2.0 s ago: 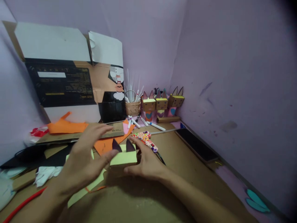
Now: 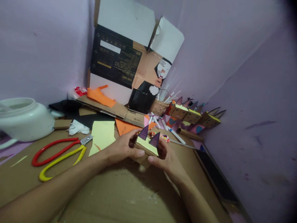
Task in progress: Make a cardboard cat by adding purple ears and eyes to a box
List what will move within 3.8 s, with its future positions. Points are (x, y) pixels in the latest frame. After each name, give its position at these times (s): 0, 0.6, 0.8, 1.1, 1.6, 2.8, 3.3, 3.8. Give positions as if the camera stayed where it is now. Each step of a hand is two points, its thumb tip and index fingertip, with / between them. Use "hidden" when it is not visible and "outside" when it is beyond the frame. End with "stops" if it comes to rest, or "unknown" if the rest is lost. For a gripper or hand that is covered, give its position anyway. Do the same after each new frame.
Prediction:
cardboard cat box with purple ears: (147, 147) (145, 155) (146, 156) (145, 156) (145, 156) (140, 141) (145, 143) (132, 122)
left hand: (146, 154)/(147, 133) (146, 160)/(150, 136) (146, 164)/(151, 137) (144, 166)/(149, 138) (143, 165)/(147, 139) (144, 143)/(142, 131) (144, 146)/(144, 131) (133, 128)/(129, 118)
right hand: (148, 159)/(149, 136) (154, 151)/(155, 149) (154, 150)/(155, 152) (155, 150)/(155, 153) (158, 148)/(156, 147) (155, 154)/(157, 134) (153, 154)/(155, 140) (210, 139)/(211, 136)

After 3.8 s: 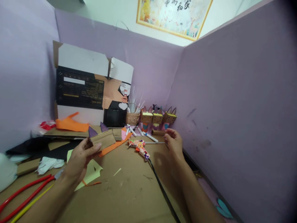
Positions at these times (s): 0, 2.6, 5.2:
cardboard cat box with purple ears: (103, 140) hidden (120, 161)
white marker with blue band: (152, 138) (149, 137) (141, 192)
right hand: (166, 133)/(167, 130) (152, 134)/(151, 135) (146, 193)/(145, 200)

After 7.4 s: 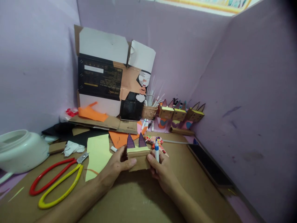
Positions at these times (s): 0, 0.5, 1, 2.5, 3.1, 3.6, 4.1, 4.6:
cardboard cat box with purple ears: (138, 158) (140, 159) (141, 157) (139, 156) (140, 156) (136, 154) (134, 149) (135, 148)
white marker with blue band: (157, 154) (159, 155) (175, 149) (165, 158) (164, 164) (163, 173) (153, 173) (155, 172)
left hand: (139, 158)/(139, 146) (140, 168)/(144, 147) (139, 164)/(139, 145) (140, 161)/(140, 146) (141, 163)/(140, 147) (141, 162)/(127, 141) (134, 156)/(125, 138) (134, 154)/(127, 136)
right hand: (147, 154)/(151, 160) (148, 155)/(151, 164) (175, 149)/(179, 151) (151, 151)/(148, 158) (146, 156)/(145, 158) (146, 157)/(147, 148) (142, 158)/(147, 152) (143, 158)/(150, 152)

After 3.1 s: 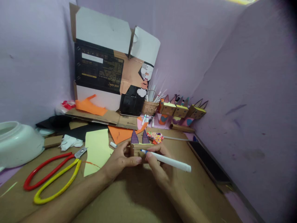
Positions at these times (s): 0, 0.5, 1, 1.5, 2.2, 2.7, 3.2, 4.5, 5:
cardboard cat box with purple ears: (142, 152) (137, 150) (134, 145) (136, 143) (135, 142) (134, 141) (138, 144) (142, 154) (142, 154)
white marker with blue band: (167, 160) (166, 170) (155, 169) (157, 169) (163, 165) (166, 181) (166, 185) (166, 160) (170, 158)
left hand: (143, 160)/(142, 143) (142, 159)/(128, 137) (134, 151)/(125, 133) (135, 150)/(128, 131) (135, 152)/(133, 134) (137, 147)/(126, 128) (136, 146)/(135, 140) (144, 163)/(141, 143) (143, 163)/(145, 146)
right hand: (148, 153)/(147, 154) (149, 153)/(150, 144) (144, 154)/(149, 148) (145, 154)/(152, 148) (146, 155)/(153, 148) (143, 167)/(152, 164) (148, 169)/(156, 176) (147, 152)/(147, 152) (155, 151)/(154, 153)

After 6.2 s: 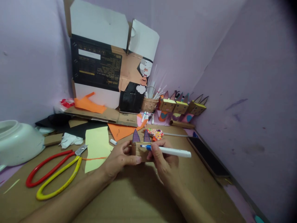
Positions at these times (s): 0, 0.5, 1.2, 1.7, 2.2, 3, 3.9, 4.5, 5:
cardboard cat box with purple ears: (142, 151) (142, 150) (143, 152) (144, 151) (142, 151) (138, 134) (149, 135) (141, 139) (139, 137)
white marker with blue band: (167, 151) (166, 152) (166, 153) (186, 153) (168, 154) hidden (169, 145) (158, 147) (159, 148)
left hand: (142, 160)/(144, 142) (143, 161)/(144, 141) (143, 161)/(143, 142) (142, 159)/(142, 142) (142, 161)/(142, 141) (134, 154)/(124, 131) (127, 157)/(134, 150) (130, 150)/(134, 138) (134, 150)/(127, 134)
right hand: (152, 145)/(151, 149) (151, 147)/(150, 154) (151, 147)/(151, 154) (173, 141)/(168, 150) (152, 148)/(151, 155) unknown

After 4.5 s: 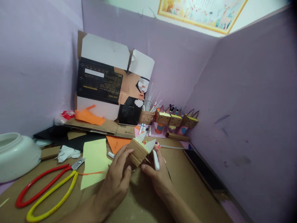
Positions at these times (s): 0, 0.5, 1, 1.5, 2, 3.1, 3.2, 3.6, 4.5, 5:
cardboard cat box with purple ears: (139, 152) (138, 150) (129, 150) (133, 153) (139, 160) (141, 164) stops
white marker with blue band: (156, 160) (157, 161) (152, 169) (164, 161) (158, 161) (165, 176) (166, 175) (166, 171) (164, 171) (163, 171)
left hand: (129, 164)/(132, 150) (133, 163)/(127, 147) (134, 160)/(121, 141) (134, 160)/(127, 144) (140, 171)/(137, 149) (143, 172)/(142, 156) (142, 171)/(141, 156) (141, 173)/(141, 159) stops
right hand: (143, 165)/(149, 144) (144, 166)/(151, 144) (139, 175)/(147, 149) (147, 161)/(159, 144) (143, 165)/(150, 146) (148, 167)/(149, 167) (148, 167)/(149, 168) (147, 166)/(148, 166) stops

